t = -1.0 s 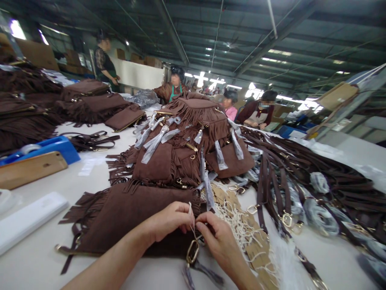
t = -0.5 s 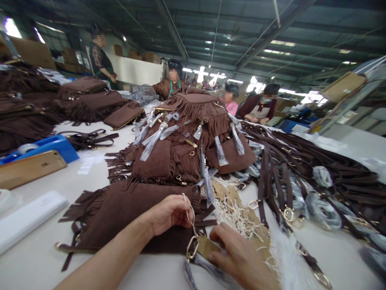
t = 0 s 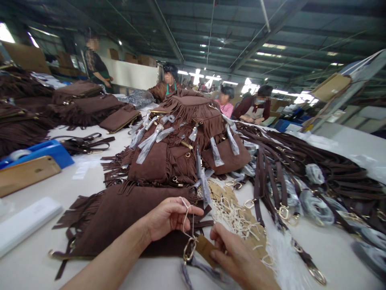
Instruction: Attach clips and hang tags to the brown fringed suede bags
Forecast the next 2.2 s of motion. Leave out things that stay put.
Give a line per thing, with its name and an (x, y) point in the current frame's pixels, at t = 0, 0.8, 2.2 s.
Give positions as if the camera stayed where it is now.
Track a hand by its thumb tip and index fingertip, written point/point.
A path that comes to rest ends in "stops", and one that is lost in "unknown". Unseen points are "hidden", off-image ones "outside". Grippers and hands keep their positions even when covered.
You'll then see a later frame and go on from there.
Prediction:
brown fringed suede bag: (130, 219) (130, 219) (123, 210)
brown hang tag with string: (206, 249) (197, 223) (179, 197)
left hand: (190, 212)/(189, 211) (194, 223)/(199, 220) (17, 202)/(33, 187)
right hand: (219, 253)/(213, 246) (205, 229)/(204, 237) (157, 220)/(147, 217)

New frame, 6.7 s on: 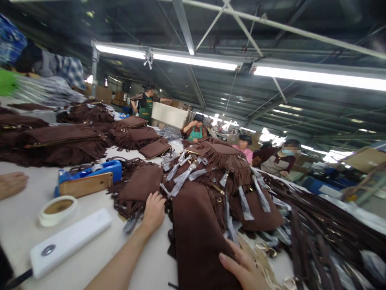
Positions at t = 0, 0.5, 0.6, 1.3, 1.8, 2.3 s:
brown fringed suede bag: (199, 238) (203, 251) (204, 251) (210, 206) (218, 245) (216, 255)
left hand: (162, 205)/(169, 201) (180, 212)/(178, 218) (182, 213)/(181, 218) (224, 174)/(228, 177) (229, 233)/(233, 231) (226, 257)/(230, 249)
right hand: (223, 251)/(216, 236) (225, 266)/(217, 254) (224, 271)/(215, 256) unknown

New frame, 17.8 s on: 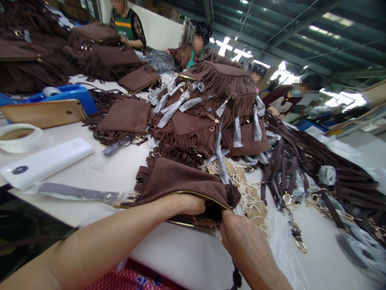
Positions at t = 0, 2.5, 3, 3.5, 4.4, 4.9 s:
thin clear plastic tag fastener: hidden hidden hidden (229, 209) (220, 205) (216, 205)

